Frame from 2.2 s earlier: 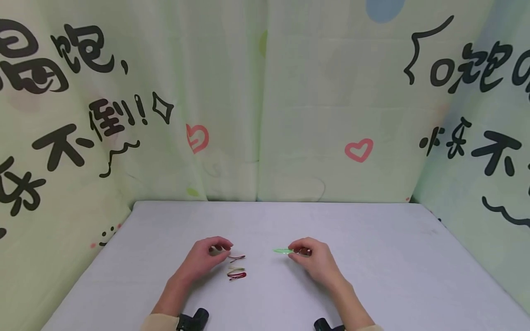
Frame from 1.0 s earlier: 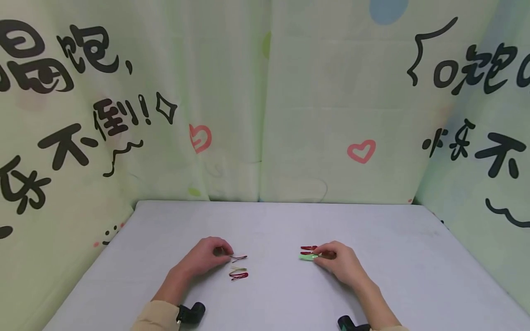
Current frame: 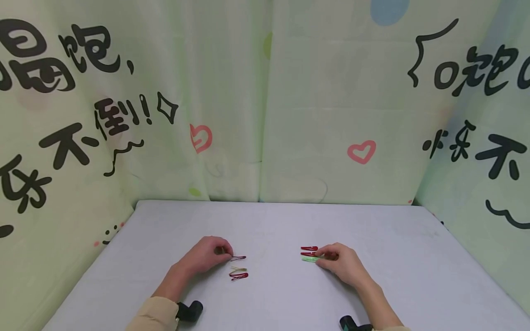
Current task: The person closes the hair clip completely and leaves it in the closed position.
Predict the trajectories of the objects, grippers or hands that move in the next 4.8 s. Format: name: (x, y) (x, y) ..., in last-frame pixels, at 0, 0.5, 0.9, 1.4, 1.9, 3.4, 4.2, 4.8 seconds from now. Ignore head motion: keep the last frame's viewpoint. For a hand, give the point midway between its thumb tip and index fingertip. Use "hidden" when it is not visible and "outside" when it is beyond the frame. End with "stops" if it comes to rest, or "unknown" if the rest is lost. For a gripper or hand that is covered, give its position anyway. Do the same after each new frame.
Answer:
red snap hair clip: (238, 257) (234, 249) (233, 242) (237, 237) (252, 235) (269, 245) stops
left hand: (239, 254) (236, 248) (234, 242) (238, 237) (251, 235) (270, 243) stops
right hand: (322, 256) (325, 242) (324, 234) (320, 231) (306, 234) (284, 244) stops

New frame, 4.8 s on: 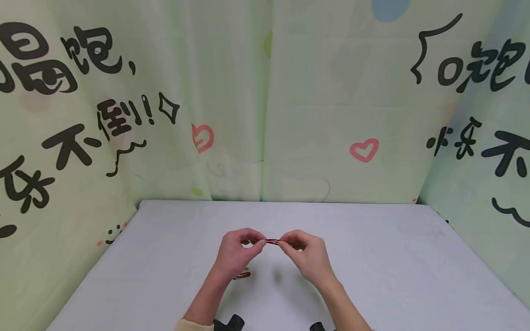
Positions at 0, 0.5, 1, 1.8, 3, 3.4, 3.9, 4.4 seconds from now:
red snap hair clip: (272, 242) (273, 242) (274, 242) (272, 245) (296, 249) (301, 252) (311, 262) (315, 264)
left hand: (272, 240) (272, 238) (272, 240) (269, 242) (240, 258) (238, 263) (238, 269) (240, 270)
right hand: (286, 241) (284, 244) (284, 244) (285, 246) (306, 250) (312, 252) (322, 259) (326, 263)

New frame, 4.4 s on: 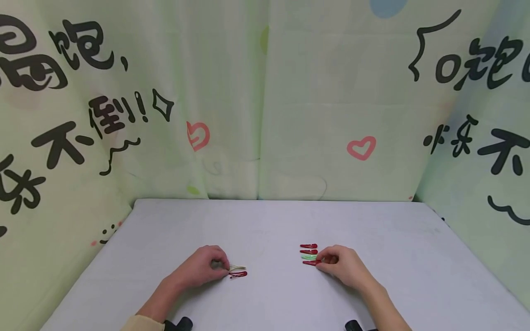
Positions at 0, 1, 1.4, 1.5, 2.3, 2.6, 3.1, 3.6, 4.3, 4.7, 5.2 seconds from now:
yellow snap hair clip: (238, 268) (237, 261) (239, 257) (240, 256) (249, 250) (252, 248) (261, 249) stops
left hand: (236, 269) (236, 260) (239, 258) (241, 258) (249, 251) (251, 249) (260, 248) (267, 247) stops
right hand: (323, 261) (322, 259) (323, 258) (322, 257) (314, 248) (309, 246) (292, 246) (281, 246) stops

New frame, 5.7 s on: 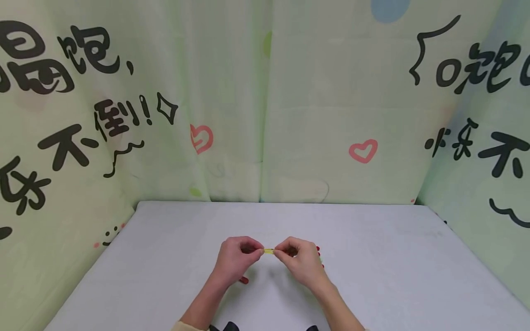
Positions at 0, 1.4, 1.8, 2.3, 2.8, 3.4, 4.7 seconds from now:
yellow snap hair clip: (268, 251) (275, 256) (282, 256) (291, 257) (301, 262) (314, 267) (315, 273)
red snap hair clip: (243, 279) (243, 279) (243, 279) (243, 279) (243, 279) (243, 279) (238, 266)
left hand: (271, 249) (253, 255) (248, 255) (245, 263) (243, 268) (242, 271) (239, 264)
right hand: (282, 250) (285, 255) (293, 255) (302, 257) (311, 260) (323, 264) (327, 264)

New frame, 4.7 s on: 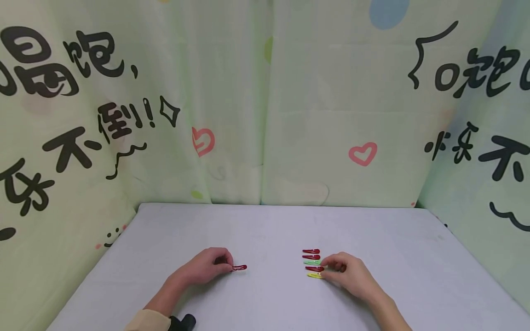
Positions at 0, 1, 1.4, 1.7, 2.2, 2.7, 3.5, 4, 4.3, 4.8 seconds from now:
red snap hair clip: (238, 268) (235, 243) (247, 240) (256, 242) (267, 246) stops
left hand: (239, 266) (236, 243) (247, 239) (255, 241) (267, 242) stops
right hand: (327, 266) (323, 244) (313, 240) (298, 239) (283, 241) (283, 245) stops

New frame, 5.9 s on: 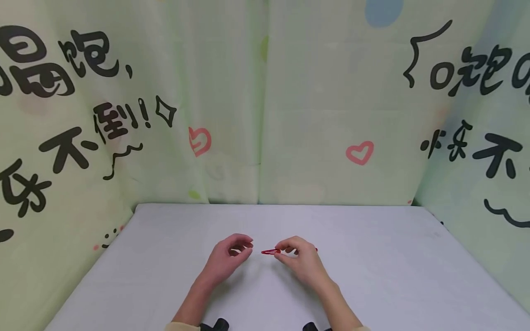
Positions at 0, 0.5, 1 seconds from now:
red snap hair clip: (271, 252) (276, 248) (284, 247)
left hand: (260, 244) (248, 245) (237, 247)
right hand: (283, 251) (288, 246) (295, 247)

